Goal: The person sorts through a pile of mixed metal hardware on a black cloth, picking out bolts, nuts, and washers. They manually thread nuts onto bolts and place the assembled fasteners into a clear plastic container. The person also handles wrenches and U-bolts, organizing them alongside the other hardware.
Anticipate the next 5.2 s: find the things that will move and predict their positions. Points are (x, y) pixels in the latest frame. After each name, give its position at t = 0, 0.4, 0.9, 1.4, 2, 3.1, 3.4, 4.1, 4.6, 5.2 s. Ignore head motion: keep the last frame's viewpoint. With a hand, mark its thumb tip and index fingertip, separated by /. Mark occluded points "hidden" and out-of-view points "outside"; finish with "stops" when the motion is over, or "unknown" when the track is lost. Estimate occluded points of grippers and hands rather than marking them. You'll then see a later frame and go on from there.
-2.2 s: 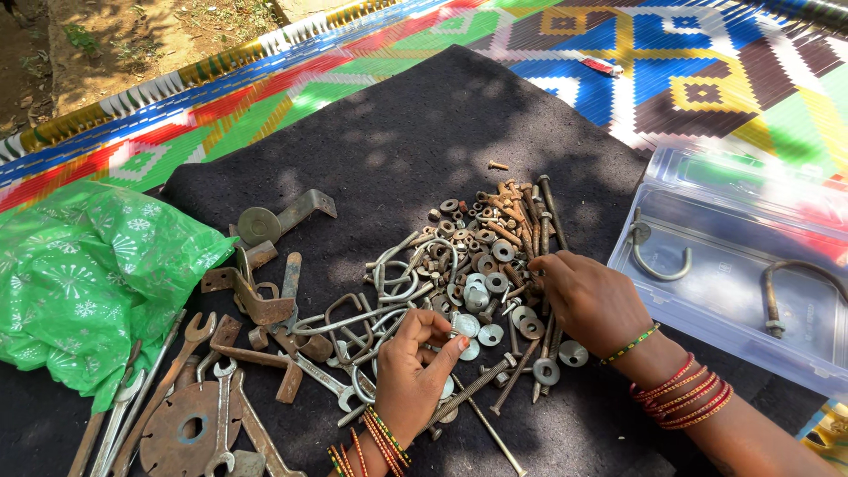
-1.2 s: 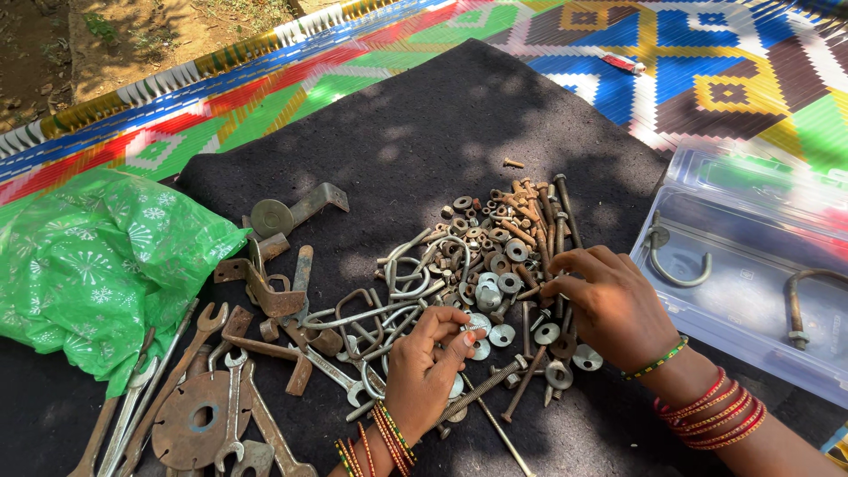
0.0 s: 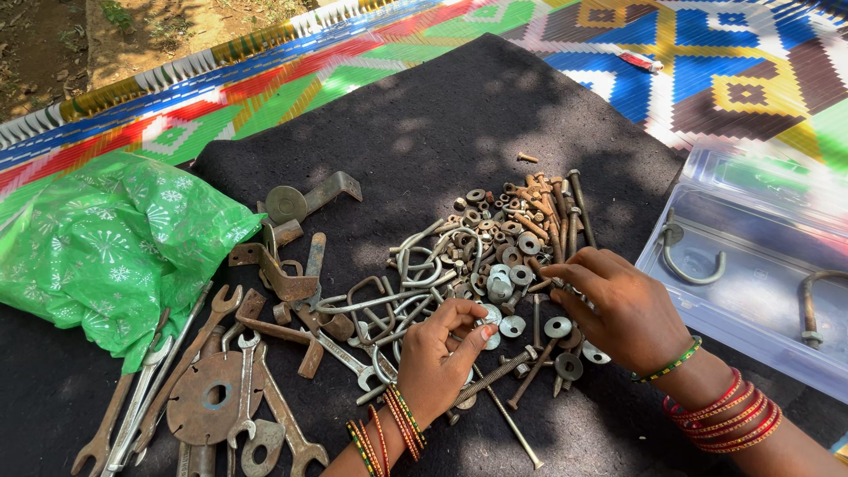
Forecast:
left hand: (488, 328)/(486, 321) (490, 330)/(486, 325) (493, 334)/(486, 328) (492, 342)/(497, 327) (482, 344)/(487, 324) (491, 359)/(492, 299) (492, 366)/(498, 307) (501, 349)/(502, 335) (494, 352)/(494, 337) (494, 345)/(492, 324)
right hand: (557, 298)/(548, 271) (570, 285)/(560, 267) (536, 311)/(540, 296) (529, 333)/(511, 306) (647, 241)/(650, 218) (508, 365)/(505, 344) (516, 359)/(516, 336) (683, 261)/(658, 258) (593, 270)/(588, 254) (552, 301)/(534, 269)

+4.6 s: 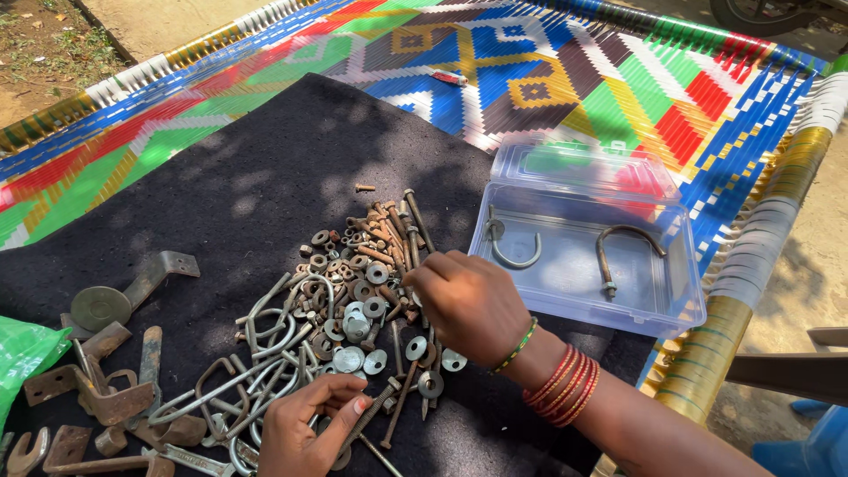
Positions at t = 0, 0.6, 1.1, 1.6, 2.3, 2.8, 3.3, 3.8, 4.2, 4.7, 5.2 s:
left hand: (360, 400)/(361, 383) (355, 395)/(353, 371) (355, 395)/(348, 363) (358, 393)/(344, 363) (346, 385)/(337, 382) (346, 382)/(330, 394) (333, 386)/(330, 374) (335, 384)/(324, 370) (335, 388)/(326, 376) (342, 395)/(336, 383) (327, 383)/(319, 372)
right hand: (422, 295)/(414, 281) (404, 330)/(380, 304) (401, 360)/(381, 351) (408, 332)/(401, 313) (400, 334)/(389, 308) (424, 327)/(389, 294) (418, 327)/(403, 308) (394, 337)/(385, 314) (370, 381)/(361, 357) (359, 388)/(358, 375) (400, 325)/(393, 304)

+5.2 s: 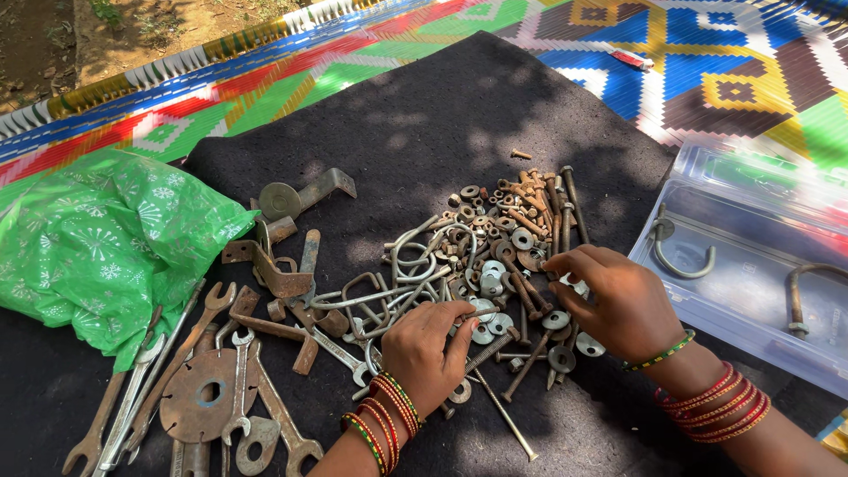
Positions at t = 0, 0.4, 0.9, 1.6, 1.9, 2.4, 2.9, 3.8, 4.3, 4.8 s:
short dark bolt: (478, 313) (476, 311) (447, 293) hidden hidden hidden hidden hidden hidden hidden
left hand: (473, 320)/(466, 308) (469, 318)/(465, 305) (444, 302)/(446, 290) (473, 328)/(455, 284) (467, 333)/(458, 303) (473, 331)/(461, 325) (492, 365)/(494, 350) (432, 301)/(426, 286) (377, 281)/(380, 282) (475, 318)/(492, 336)
right hand: (551, 288)/(549, 267) (508, 333)/(498, 292) (487, 356)/(475, 328) (502, 362)/(520, 352) (524, 320)/(535, 313) (549, 291)/(554, 282) (544, 293)/(566, 286) (532, 313)/(547, 299) (536, 309)/(547, 296) (561, 285)/(542, 296)

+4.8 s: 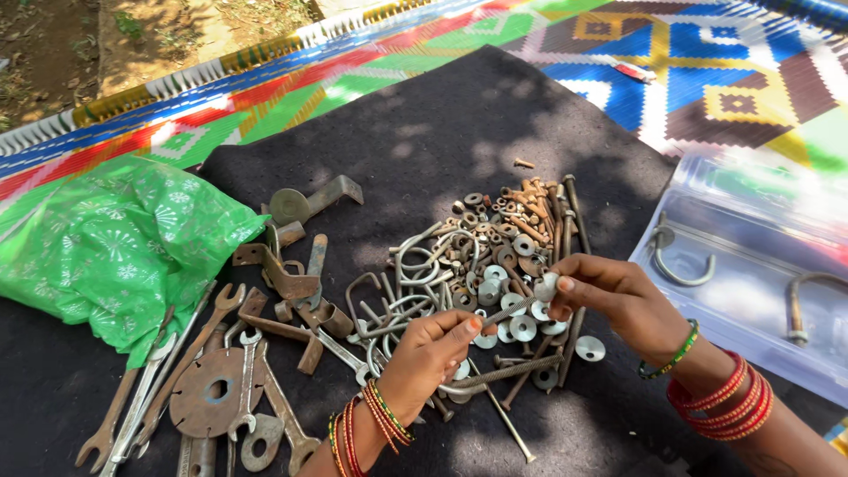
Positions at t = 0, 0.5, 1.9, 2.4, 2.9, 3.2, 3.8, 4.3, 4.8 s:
gray threaded bolt: (505, 314) (505, 312) (498, 294) (502, 296) (501, 297) (504, 300) (502, 305) stops
silver flat washer: hidden hidden hidden hidden hidden (553, 264) (538, 290) (535, 290) (526, 294)
right hand: (563, 282)/(545, 293) (553, 285)/(530, 290) (492, 346)/(489, 312) (481, 347)/(477, 311) (492, 343)/(478, 322) (555, 272)/(541, 266) (550, 292)/(529, 280) (555, 288)/(534, 273) (541, 299)/(520, 277)

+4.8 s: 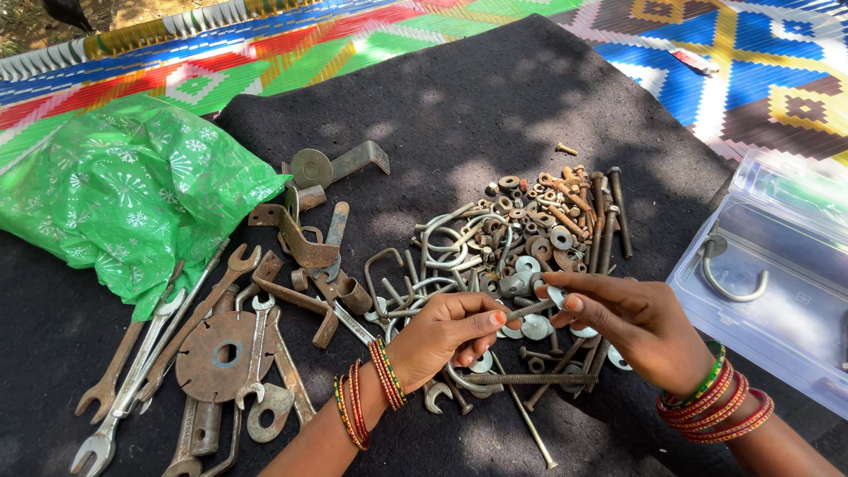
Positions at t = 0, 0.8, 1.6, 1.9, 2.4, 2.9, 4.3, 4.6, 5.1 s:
gray threaded bolt: (530, 310) (548, 326) (538, 316) (514, 290) (511, 293) (519, 294) (525, 308) (528, 310) (530, 313)
silver flat washer: (556, 298) (524, 329) (521, 321) (497, 300) (495, 304) (501, 307) (509, 316) stops
left hand: (498, 313)/(514, 329) (509, 327)/(519, 337) (516, 327)/(520, 331) (487, 301)/(494, 312) (483, 302)/(493, 312) (491, 303)/(500, 316) (501, 315)/(509, 331) (503, 319)/(510, 335) (506, 322)/(513, 336)
right hand: (574, 306)/(550, 279) (536, 339)/(525, 340) (547, 329)/(529, 292) (584, 291)/(577, 250) (537, 325)/(530, 279) (528, 338)/(511, 311) (558, 311)/(546, 282) (556, 311)/(551, 289) (571, 306)/(559, 287)

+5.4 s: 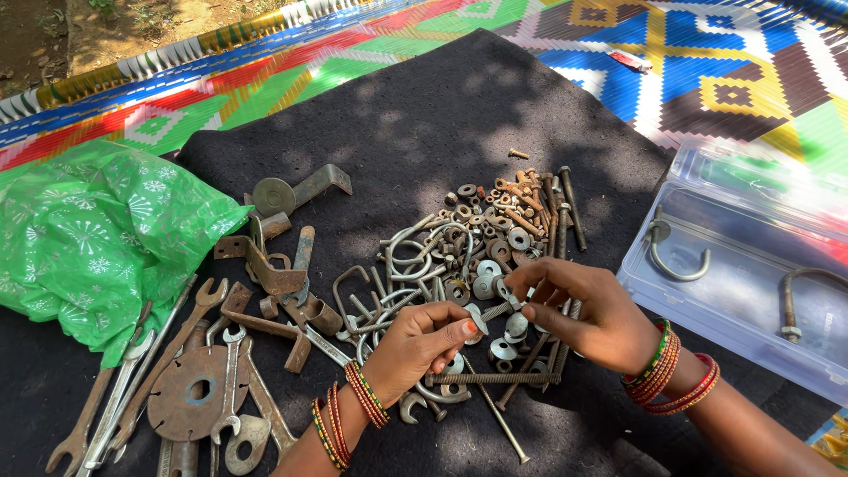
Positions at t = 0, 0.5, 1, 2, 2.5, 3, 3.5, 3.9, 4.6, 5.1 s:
gray threaded bolt: (494, 311) (494, 311) (494, 313) (498, 320) (497, 317) (499, 321) (501, 323) (500, 322) (501, 325) (507, 330)
silver flat washer: (477, 319) (477, 319) (477, 320) (482, 327) (482, 325) (483, 327) (485, 329) (486, 329) (486, 331) (492, 333)
gray metal nut: (513, 302) (512, 302) (513, 304) (516, 312) (514, 309) (516, 314) (517, 317) (515, 318) (514, 321) (519, 326)
left hand: (471, 323)/(480, 335) (472, 322)/(480, 337) (473, 323)/(481, 336) (480, 335)/(482, 343) (476, 330)/(484, 338) (477, 335)/(485, 336) stops
right hand: (526, 305)/(515, 284) (526, 304)/(511, 291) (523, 308)/(514, 289) (555, 308)/(515, 294) (562, 314)/(521, 297) (563, 318)/(515, 307) (562, 314)/(514, 299) (573, 308)/(525, 294) (562, 317)/(518, 303) (558, 319)/(519, 312)

